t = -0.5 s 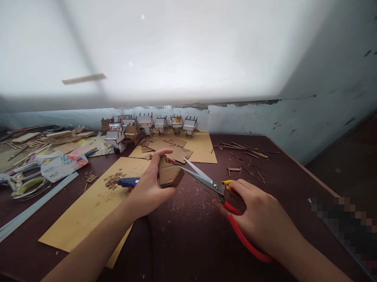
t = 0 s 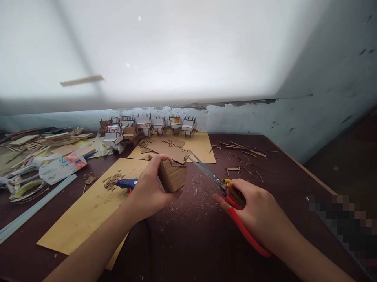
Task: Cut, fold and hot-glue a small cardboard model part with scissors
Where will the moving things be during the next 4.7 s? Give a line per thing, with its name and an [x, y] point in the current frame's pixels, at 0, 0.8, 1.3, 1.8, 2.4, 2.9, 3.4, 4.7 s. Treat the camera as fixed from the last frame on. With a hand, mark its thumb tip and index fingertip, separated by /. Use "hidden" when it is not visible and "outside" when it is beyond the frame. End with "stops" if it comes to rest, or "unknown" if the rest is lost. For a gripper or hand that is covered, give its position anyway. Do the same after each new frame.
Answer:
small folded cardboard model part: [173, 175] [176, 179] [183, 175] [182, 171] [184, 171] [167, 174] [164, 174] [188, 210]
left hand: [181, 188]/[172, 164] [172, 174]/[179, 172] [177, 168]/[181, 171] [176, 168]/[180, 169] [176, 174]/[176, 165] [161, 162]/[169, 159] [161, 158]/[166, 156] [176, 235]/[195, 192]
right hand: [216, 195]/[230, 200] [216, 193]/[237, 203] [216, 191]/[235, 202] [216, 192]/[233, 202] [217, 191]/[233, 201] [214, 199]/[231, 206] [214, 196]/[234, 207] [218, 190]/[240, 203]

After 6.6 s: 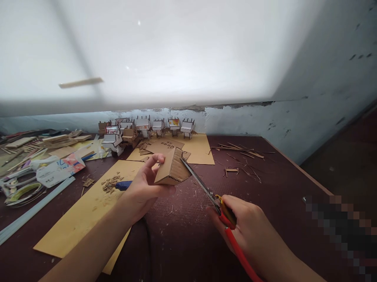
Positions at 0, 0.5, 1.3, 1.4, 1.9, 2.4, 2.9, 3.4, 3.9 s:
scissors with red and yellow handles: [216, 204] [219, 203] [215, 194] [216, 196] [220, 199] [223, 199] [227, 180] [226, 186] [220, 191]
left hand: [176, 192]/[163, 162] [174, 192]/[163, 162] [169, 195]/[157, 165] [169, 196]/[157, 165] [170, 195]/[156, 165] [166, 194]/[158, 161] [166, 194]/[171, 153] [160, 156]/[177, 180] [157, 154]/[177, 174]
right hand: [206, 210]/[230, 224] [209, 207]/[237, 223] [209, 206]/[226, 211] [210, 206]/[228, 212] [209, 209]/[233, 218] [214, 204]/[237, 218] [220, 188]/[235, 192] [216, 194]/[236, 203] [214, 198]/[226, 198]

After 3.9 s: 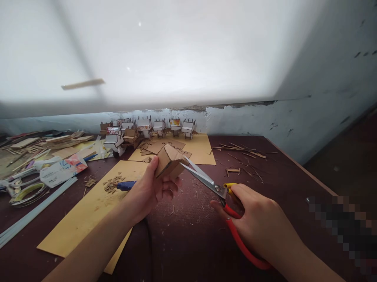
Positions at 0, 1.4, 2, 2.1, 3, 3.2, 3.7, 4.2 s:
scissors with red and yellow handles: [221, 191] [229, 188] [237, 176] [238, 173] [229, 178] [229, 180] [222, 191] [221, 191]
small folded cardboard model part: [170, 162] [170, 162] [171, 161] [171, 161] [172, 193] [172, 199] [176, 199] [176, 199]
left hand: [157, 155]/[178, 174] [157, 153]/[178, 170] [159, 154]/[179, 168] [160, 154]/[180, 167] unknown
right hand: [215, 198]/[227, 198] [221, 192]/[243, 206] [229, 183]/[243, 190] [234, 183]/[245, 190] [243, 185]/[240, 177] [241, 183]/[240, 178] [234, 188]/[232, 184] [234, 187]/[232, 183]

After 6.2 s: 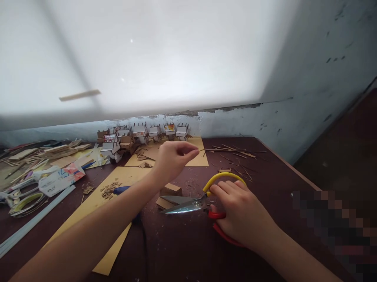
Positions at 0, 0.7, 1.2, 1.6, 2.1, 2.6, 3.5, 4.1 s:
scissors with red and yellow handles: [203, 203] [214, 188] [213, 193] [215, 191] [216, 192] [218, 191] [223, 175] [217, 187]
small folded cardboard model part: [169, 196] [169, 196] [169, 196] [169, 196] [169, 196] [169, 196] [173, 192] [175, 181]
left hand: [200, 152]/[198, 151] [175, 178]/[181, 176] [174, 185]/[178, 189] [174, 184]/[177, 179] [173, 183]/[177, 186] [168, 175]/[168, 177] [177, 200]/[179, 181] [175, 176]/[174, 172]
right hand: [218, 202]/[211, 197] [229, 191]/[219, 182] [225, 193]/[216, 185] [226, 191]/[219, 182] [227, 191]/[220, 186] [228, 191]/[221, 183] [218, 185]/[229, 186] [207, 193]/[228, 203]

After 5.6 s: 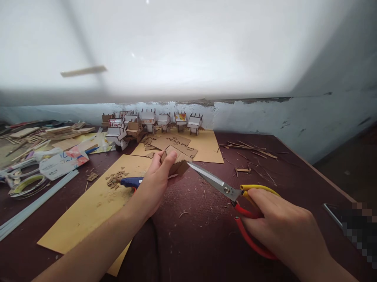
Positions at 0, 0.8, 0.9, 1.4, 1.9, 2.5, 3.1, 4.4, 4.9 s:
scissors with red and yellow handles: [232, 193] [231, 193] [231, 193] [237, 186] [232, 192] [231, 193] [230, 194] [233, 196] [241, 186]
left hand: [176, 150]/[175, 155] [180, 152]/[176, 160] [180, 152]/[176, 160] [177, 149]/[176, 158] [179, 151]/[178, 157] [181, 152]/[177, 161] [180, 153]/[177, 163] [181, 153]/[177, 161] [183, 156]/[178, 157]
right hand: [254, 205]/[246, 202] [248, 198]/[251, 208] [247, 198]/[250, 207] [237, 194]/[244, 194] [232, 197]/[240, 192] [239, 202]/[245, 201] [240, 202]/[246, 203] [229, 204]/[247, 207] [235, 191]/[256, 203]

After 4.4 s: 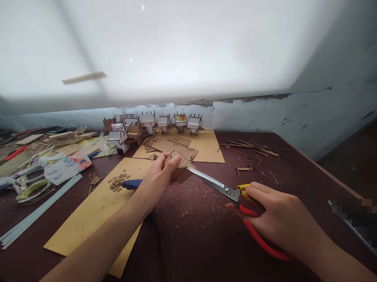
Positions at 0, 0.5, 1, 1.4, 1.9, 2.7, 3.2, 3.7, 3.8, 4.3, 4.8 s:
scissors with red and yellow handles: [234, 195] [242, 185] [253, 178] [258, 179] [264, 179] [256, 187] [250, 189] [253, 186] [253, 185] [244, 190] [246, 186]
small folded cardboard model part: [181, 168] [181, 166] [198, 186] [213, 210] [219, 208] [214, 216] [214, 223] [217, 227] [217, 227] [229, 244] [233, 239]
left hand: [180, 154]/[176, 162] [182, 157]/[178, 158] [200, 169]/[199, 176] [214, 179]/[220, 197] [230, 211]/[228, 189] [216, 207]/[221, 205] [208, 184]/[205, 193] [218, 164]/[214, 168] [223, 173]/[214, 184] [218, 213]/[213, 222] [231, 230]/[229, 199]
right hand: [230, 203]/[249, 206] [235, 191]/[258, 202] [240, 188]/[231, 198] [228, 204]/[238, 204] [234, 207]/[243, 200] [222, 216]/[234, 209] [223, 212]/[234, 208] [227, 216]/[235, 209] [227, 216]/[235, 209] [226, 216]/[232, 216] [227, 209]/[234, 210]

